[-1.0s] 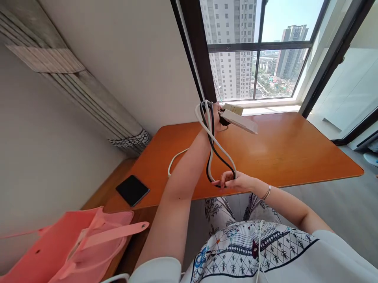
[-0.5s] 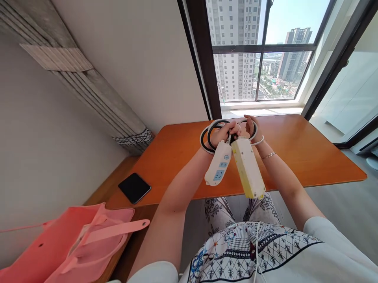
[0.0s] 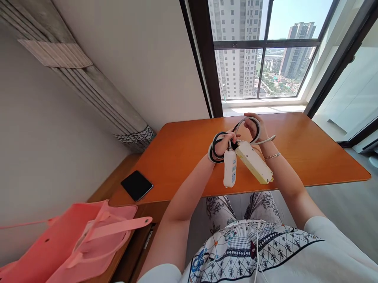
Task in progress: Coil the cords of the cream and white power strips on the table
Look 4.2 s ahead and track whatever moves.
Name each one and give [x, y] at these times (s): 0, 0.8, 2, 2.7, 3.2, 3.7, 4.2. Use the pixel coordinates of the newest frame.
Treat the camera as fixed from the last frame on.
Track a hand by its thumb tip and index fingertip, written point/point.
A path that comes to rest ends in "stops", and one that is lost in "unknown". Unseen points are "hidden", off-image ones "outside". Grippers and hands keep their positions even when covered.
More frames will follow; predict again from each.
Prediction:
cream power strip with black cord: [255, 163] [253, 158] [241, 152] [242, 147] [241, 149] stops
white power strip with white cord: [230, 168] [234, 168] [244, 161] [248, 156] [250, 160] stops
left hand: [235, 130]/[231, 143] [243, 136]/[239, 146] [234, 132]/[235, 131] [237, 137]/[237, 140] [237, 138]/[239, 139] stops
right hand: [243, 117]/[242, 114] [256, 138]/[255, 142] [237, 143]/[238, 142] [244, 138]/[243, 136] [244, 141]/[245, 132] [246, 140]/[245, 133] [244, 143]/[243, 137]

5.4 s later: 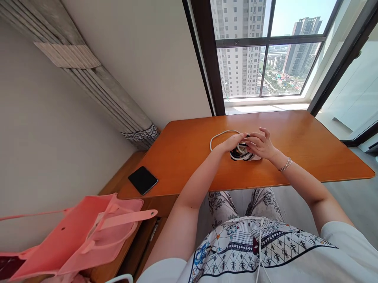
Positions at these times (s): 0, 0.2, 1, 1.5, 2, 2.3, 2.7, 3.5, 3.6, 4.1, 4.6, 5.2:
cream power strip with black cord: [245, 152] [244, 152] [247, 152] [249, 152] [251, 153] [256, 149] [258, 157] [254, 145] [252, 143] [237, 138] [254, 145] [251, 147]
white power strip with white cord: [253, 156] [254, 157] [258, 158] [257, 159] [255, 162] [246, 159] [262, 166] [242, 147] [238, 146] [253, 150] [247, 153] [242, 156]
left hand: [248, 134]/[247, 141] [249, 135]/[247, 143] [246, 131]/[244, 133] [245, 129]/[246, 134] [255, 153]/[251, 138] [236, 136]/[238, 133] [215, 144]/[211, 137] [266, 156]/[269, 151] [265, 156]/[270, 152] [242, 154]/[237, 155] [241, 125]/[242, 118] [250, 129]/[250, 123]
right hand: [246, 146]/[244, 146] [246, 147]/[244, 147] [246, 138]/[241, 133] [249, 134]/[248, 133] [243, 131]/[244, 126] [249, 122]/[248, 120] [258, 128]/[255, 126] [259, 112]/[262, 120] [260, 110]/[262, 120] [278, 105]/[277, 118] [250, 118]/[255, 124] [250, 120]/[250, 127]

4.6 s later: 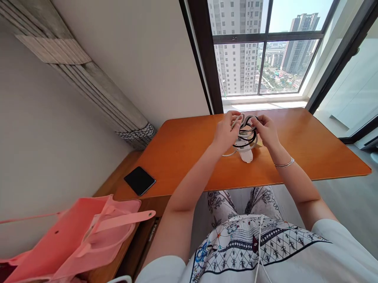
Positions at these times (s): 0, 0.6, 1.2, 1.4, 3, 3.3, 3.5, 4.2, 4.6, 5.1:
cream power strip with black cord: [253, 143] [250, 146] [244, 147] [240, 148] [218, 151] [215, 162] [207, 163] [177, 154] [176, 153] [172, 146]
white power strip with white cord: [246, 152] [241, 155] [241, 155] [236, 156] [207, 143] [210, 154] [206, 154] [180, 145] [175, 145] [169, 143]
left hand: [240, 123]/[241, 116] [249, 127]/[249, 121] [232, 156]/[223, 127] [238, 161]/[233, 134] [199, 133]/[209, 136] [206, 144]/[213, 145] [205, 144]/[207, 146] [180, 136]/[178, 137] [180, 139]/[167, 136] [176, 149]/[165, 137]
right hand: [249, 116]/[254, 122] [249, 118]/[249, 125] [252, 119]/[251, 120] [252, 121]/[251, 121] [207, 168]/[213, 170] [225, 155]/[229, 152] [225, 155]/[226, 150] [227, 158]/[225, 154] [226, 158]/[225, 156] [226, 160]/[225, 157]

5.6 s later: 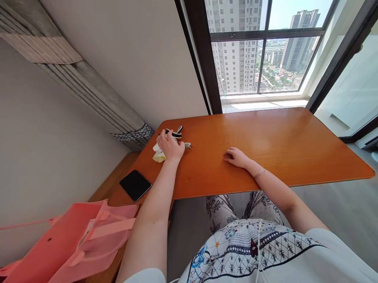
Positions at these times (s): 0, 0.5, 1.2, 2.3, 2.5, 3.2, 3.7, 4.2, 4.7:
left hand: [182, 143]/[173, 132] [234, 151]/[236, 148] [231, 152]/[234, 150] stops
right hand: [225, 159]/[224, 157] [239, 145]/[237, 144] [236, 149]/[234, 149] [234, 150]/[233, 150] stops

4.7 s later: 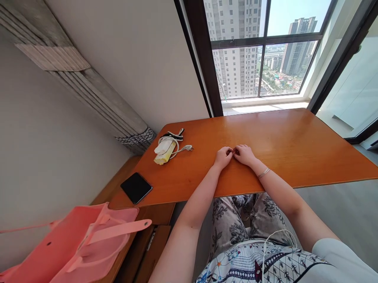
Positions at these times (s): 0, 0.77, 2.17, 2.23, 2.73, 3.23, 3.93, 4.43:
cream power strip with black cord: [165, 154] [169, 147] [239, 154] [239, 150] [238, 153] [234, 155] stops
white power strip with white cord: [163, 146] [165, 144] [236, 146] [236, 145] [233, 144] [228, 152] stops
left hand: [231, 153]/[234, 153] [178, 144]/[166, 140] [239, 152]/[234, 142] [239, 152]/[233, 140] [228, 134]/[222, 123] [242, 137]/[237, 127] [238, 137]/[233, 127] [241, 138]/[236, 127]
right hand: [234, 153]/[233, 152] [233, 154]/[232, 152] [238, 139]/[238, 135] [239, 138]/[240, 134] [235, 141]/[241, 132] [241, 147]/[241, 137] [251, 135]/[250, 135] [256, 138]/[251, 133]

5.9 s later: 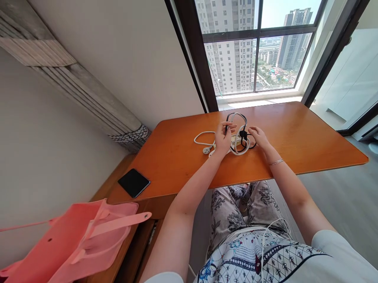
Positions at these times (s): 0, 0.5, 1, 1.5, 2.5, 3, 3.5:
cream power strip with black cord: [231, 144] [234, 143] [229, 140] [223, 137] [224, 137] [224, 138] [198, 137]
white power strip with white cord: [215, 150] [218, 151] [208, 149] [206, 147] [192, 140] [192, 140] hidden
left hand: [231, 125]/[232, 124] [239, 130]/[240, 116] [226, 145]/[227, 138] [213, 136]/[212, 133] [216, 134]/[216, 132] [222, 144]/[220, 135] [197, 144]/[194, 136]
right hand: [248, 129]/[247, 129] [242, 140]/[243, 129] [274, 118]/[274, 118] [281, 128]/[286, 127] [274, 139]/[270, 140] [259, 144]/[255, 147] [335, 110]/[331, 108]

